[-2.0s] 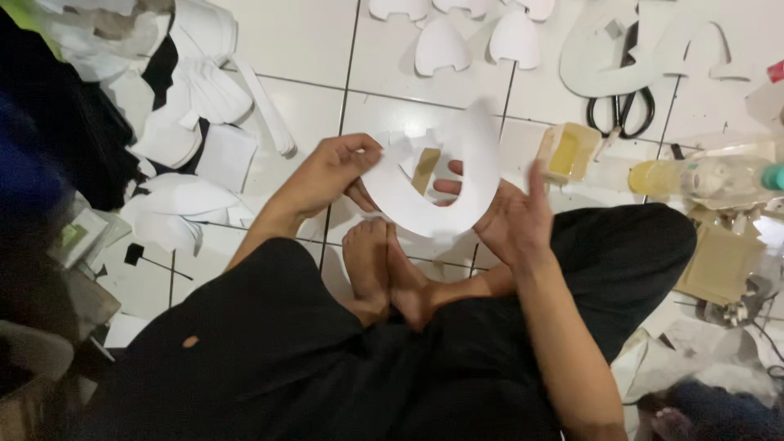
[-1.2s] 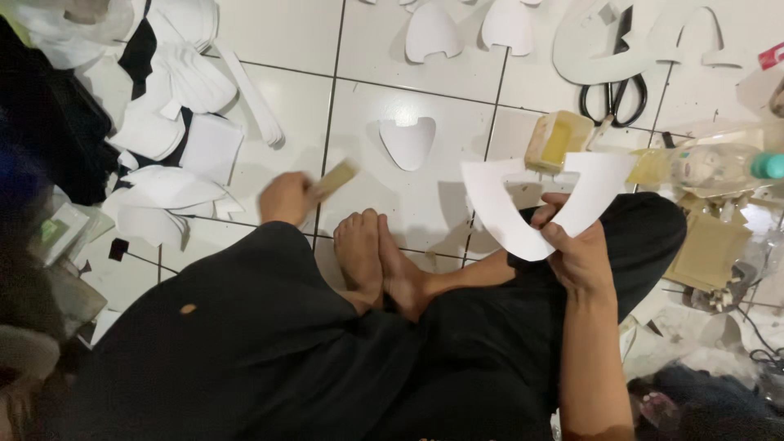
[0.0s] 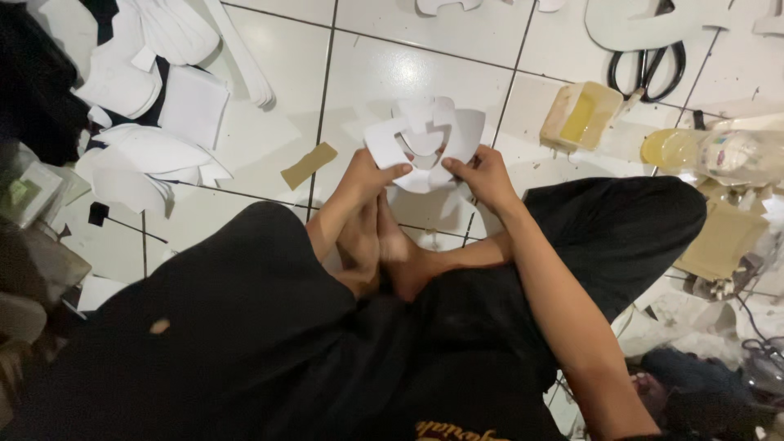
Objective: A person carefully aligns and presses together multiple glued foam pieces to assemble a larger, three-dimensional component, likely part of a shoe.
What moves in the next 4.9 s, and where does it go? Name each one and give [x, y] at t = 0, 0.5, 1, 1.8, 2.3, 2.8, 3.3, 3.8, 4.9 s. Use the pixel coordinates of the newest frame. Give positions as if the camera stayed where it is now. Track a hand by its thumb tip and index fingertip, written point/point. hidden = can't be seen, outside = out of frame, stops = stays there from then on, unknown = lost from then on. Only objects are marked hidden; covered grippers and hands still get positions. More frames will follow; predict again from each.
large white U-shaped foam piece: [425, 157] [428, 152] stops
left hand: [420, 172]/[402, 163] [416, 155]/[406, 144] [420, 159]/[406, 143] [418, 158]/[406, 146] [413, 162]/[406, 150] [415, 165]/[397, 153] [411, 161]/[398, 155] [406, 155]/[396, 149] [409, 158]/[396, 141]
right hand: [441, 169]/[450, 164] [440, 161]/[452, 152] [435, 158]/[450, 152] [436, 157]/[454, 152] [437, 159]/[453, 148] [436, 163]/[452, 156] [438, 161]/[451, 156] [434, 164]/[449, 157] [435, 161]/[451, 151]

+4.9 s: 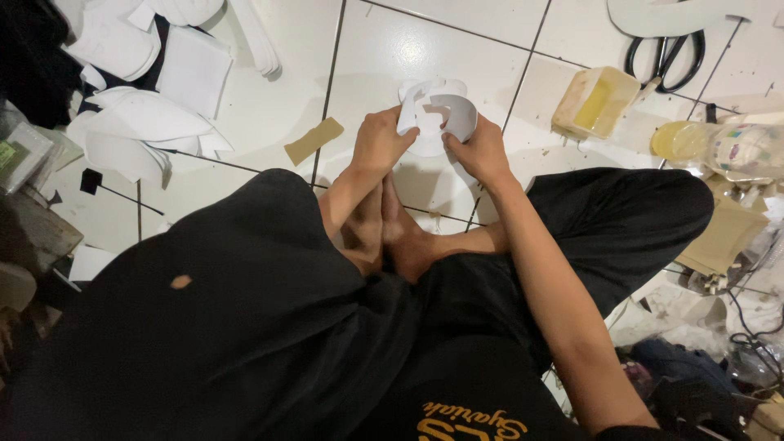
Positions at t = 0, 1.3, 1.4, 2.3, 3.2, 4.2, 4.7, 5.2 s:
large white U-shaped foam piece: [439, 125] [417, 123] [417, 121] [430, 108] [435, 106] [442, 105] [440, 74] [446, 94]
small white notched foam piece: [430, 114] [430, 114] [430, 114] [441, 110] [441, 104] [445, 99] [434, 96] [437, 108]
left hand: [417, 136]/[404, 118] [432, 206]/[438, 158] [431, 204]/[439, 158] [448, 169]/[456, 143] [455, 157]/[456, 137] [461, 153]/[468, 114] [449, 139]/[440, 137] [427, 149]/[450, 126]
right hand: [445, 140]/[461, 131] [447, 153]/[448, 144] [454, 148]/[454, 140] [473, 146]/[482, 141] [470, 137]/[484, 138] [475, 105]/[494, 100] [459, 124]/[477, 114] [460, 121]/[486, 102]

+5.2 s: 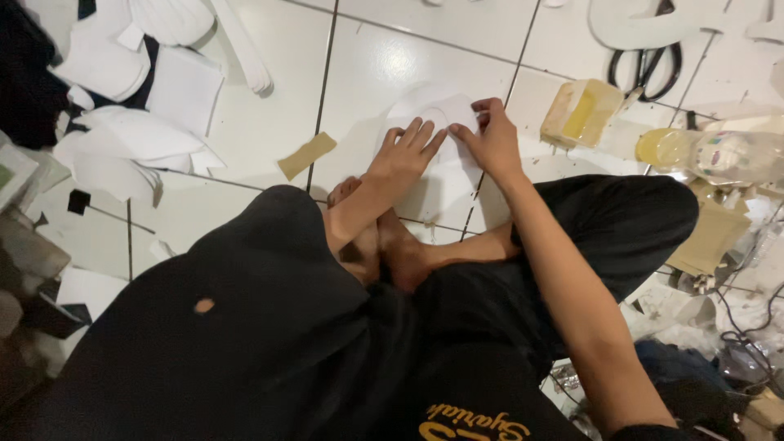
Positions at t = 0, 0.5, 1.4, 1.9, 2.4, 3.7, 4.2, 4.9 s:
left hand: [422, 162]/[444, 139] [425, 160]/[447, 137] [429, 165]/[435, 135] [420, 157]/[427, 143] [407, 157]/[425, 142] [414, 154]/[423, 145] [412, 151]/[423, 145] [400, 175]/[427, 143]
right hand: [453, 133]/[478, 115] [464, 111]/[462, 117] [452, 113]/[457, 114] [442, 110]/[451, 116] [442, 108]/[447, 115] [438, 110]/[443, 118] [442, 108]/[448, 107] [449, 122]/[468, 111]

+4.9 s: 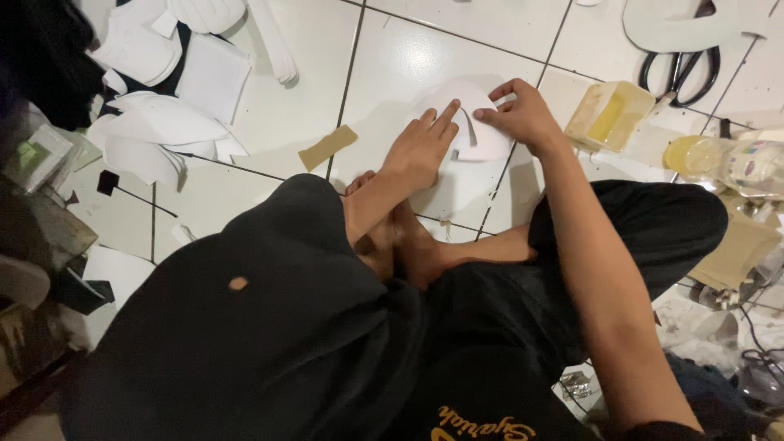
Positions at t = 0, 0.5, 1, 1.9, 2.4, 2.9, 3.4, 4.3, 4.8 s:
large white U-shaped foam piece: [468, 105] [467, 108] [471, 107] [473, 114] [473, 118] [479, 119] [478, 120] [467, 121] [465, 122]
left hand: [422, 171]/[451, 140] [430, 158]/[462, 112] [442, 159]/[465, 119] [437, 143]/[483, 138] [463, 147]/[485, 139] [471, 157]/[488, 142] [470, 153]/[487, 145] [423, 117]/[435, 91] [444, 160]/[429, 142]
right hand: [475, 120]/[494, 109] [485, 130]/[493, 115] [502, 132]/[507, 127] [487, 152]/[499, 146] [488, 157]/[500, 145] [486, 179]/[477, 162] [499, 183]/[483, 168] [467, 222]/[474, 176] [481, 138]/[499, 120]

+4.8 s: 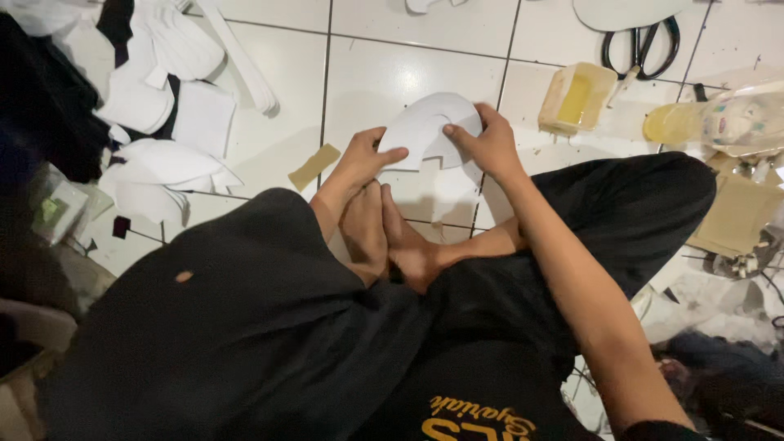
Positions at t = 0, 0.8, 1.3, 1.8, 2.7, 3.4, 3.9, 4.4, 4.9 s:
large white U-shaped foam piece: [429, 123] [441, 168] [439, 168] [440, 126] [435, 137] [431, 137] [423, 136] [412, 139] [420, 143]
small white notched foam piece: [430, 135] [441, 184] [437, 183] [436, 146] [432, 157] [426, 157] [420, 157] [410, 161] [418, 164]
left hand: [413, 160]/[399, 146] [439, 159]/[437, 158] [435, 178]/[428, 176] [425, 176]/[407, 185] [400, 192]/[396, 184] [405, 191]/[397, 183] [392, 186]/[393, 182] [389, 201]/[381, 191] [394, 187]/[393, 183]
right hand: [446, 135]/[462, 117] [451, 161]/[457, 156] [443, 156]/[451, 154] [459, 186]/[472, 179] [464, 193]/[473, 190] [452, 208]/[458, 201] [453, 203]/[456, 200] [437, 203]/[447, 197] [448, 198]/[456, 196]

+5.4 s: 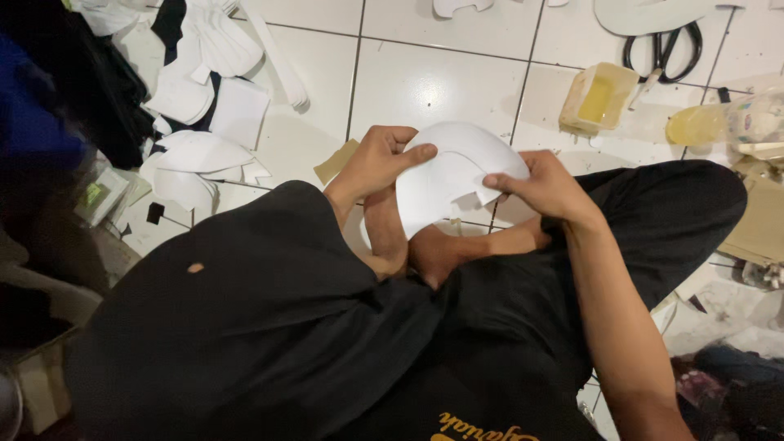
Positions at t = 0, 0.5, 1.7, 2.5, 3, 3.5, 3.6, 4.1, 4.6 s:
large white U-shaped foam piece: [451, 162] [444, 107] [456, 131] [452, 170] [451, 156] outside stops
small white notched foam piece: [453, 179] [447, 94] [454, 118] [454, 162] [453, 149] outside stops
left hand: [429, 156]/[427, 156] [454, 155]/[448, 128] [461, 153]/[436, 133] [446, 139]/[437, 134] [432, 153]/[429, 143] [315, 6]/[306, 26] [345, 62]/[322, 57] [377, 168]/[379, 141] [368, 131]/[378, 122]
right hand: [490, 189]/[496, 187] [498, 143]/[504, 116] [456, 153]/[468, 149] [473, 132]/[487, 138] [474, 129]/[488, 137] [521, 120]/[518, 117] [505, 119]/[505, 115] outside outside

